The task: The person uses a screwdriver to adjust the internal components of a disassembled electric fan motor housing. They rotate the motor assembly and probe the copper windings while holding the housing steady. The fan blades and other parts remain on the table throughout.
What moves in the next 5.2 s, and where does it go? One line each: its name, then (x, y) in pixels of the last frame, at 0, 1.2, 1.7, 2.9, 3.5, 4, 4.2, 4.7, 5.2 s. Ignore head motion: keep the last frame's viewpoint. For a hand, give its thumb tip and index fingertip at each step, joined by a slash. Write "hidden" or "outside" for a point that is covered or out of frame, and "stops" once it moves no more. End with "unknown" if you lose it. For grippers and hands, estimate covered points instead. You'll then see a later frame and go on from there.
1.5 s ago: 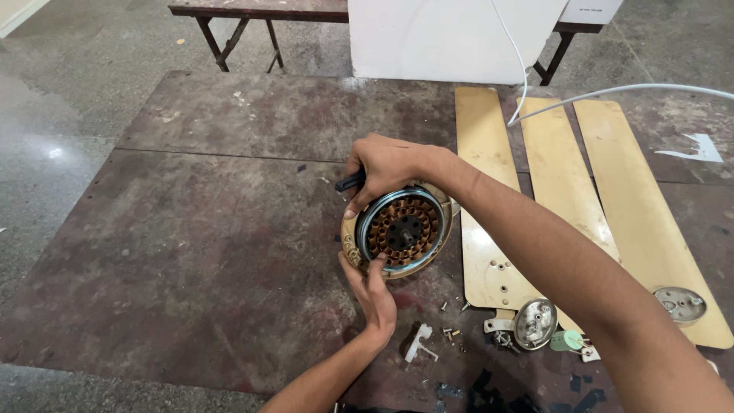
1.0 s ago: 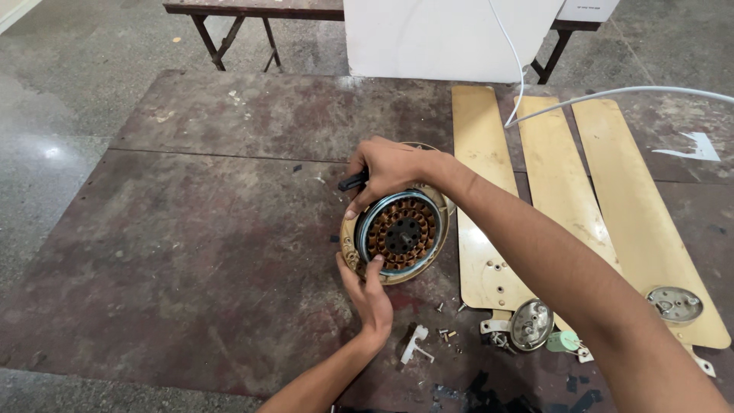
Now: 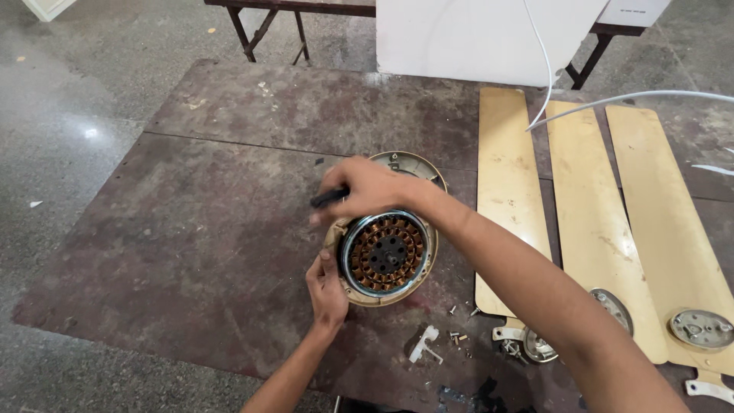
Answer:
black-handled screwdriver: (330, 196) (460, 145) (459, 165) (434, 269) (421, 296) (421, 292) (426, 285) (422, 289) (420, 284)
round metal motor cover: (400, 190) (428, 163) (438, 165) stops
right hand: (319, 223)/(332, 212) (454, 152)/(466, 143) (443, 155)/(439, 165) (420, 269)/(418, 260) (404, 287)/(407, 288) (405, 286)/(408, 286) (409, 279)/(414, 281) stops

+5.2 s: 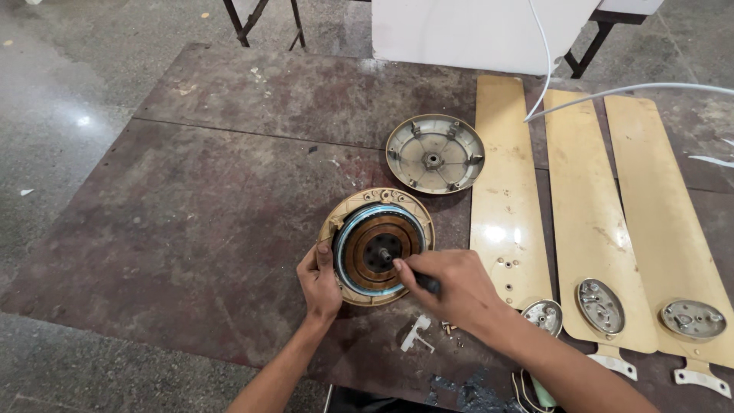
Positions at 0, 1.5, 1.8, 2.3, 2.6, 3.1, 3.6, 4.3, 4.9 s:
right hand: (399, 268)/(403, 272) (396, 279)/(400, 277) (395, 281)/(396, 275) (402, 272)/(409, 274) (399, 272)/(401, 270) (394, 283)/(395, 275) stops

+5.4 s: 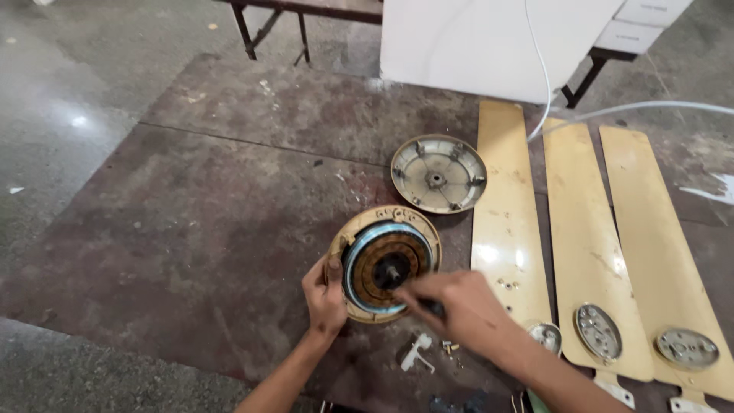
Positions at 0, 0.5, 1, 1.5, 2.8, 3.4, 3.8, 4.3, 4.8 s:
black-handled screwdriver: (417, 301) (464, 299) (486, 313) (488, 301) (466, 286) stops
left hand: (334, 262)/(351, 247) (335, 260)/(350, 247) (335, 261)/(353, 254) (333, 264)/(349, 253) (331, 265)/(349, 261) stops
right hand: (400, 298)/(403, 288) (448, 288)/(445, 302) (477, 298)/(471, 311) (479, 294)/(474, 292) (454, 303)/(458, 275) stops

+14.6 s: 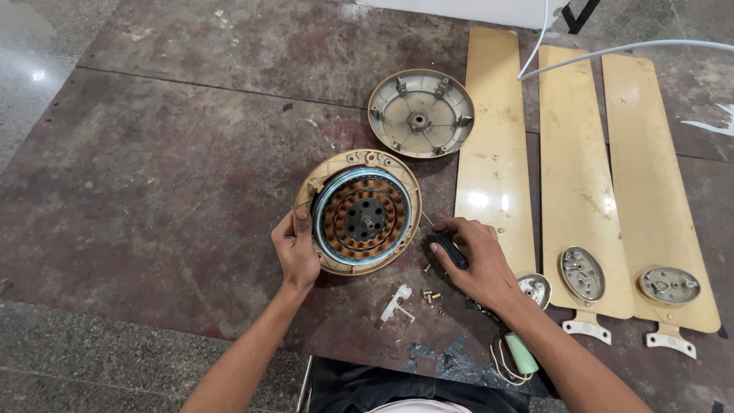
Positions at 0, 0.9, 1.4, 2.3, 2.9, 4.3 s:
black-handled screwdriver: (443, 239) (433, 252) (415, 249) (408, 249) (405, 253) (394, 255)
right hand: (435, 249)/(440, 226) (428, 256)/(427, 242) (405, 246)/(400, 239) (396, 248)/(394, 245) (393, 254)/(391, 249) (388, 259)/(384, 252)

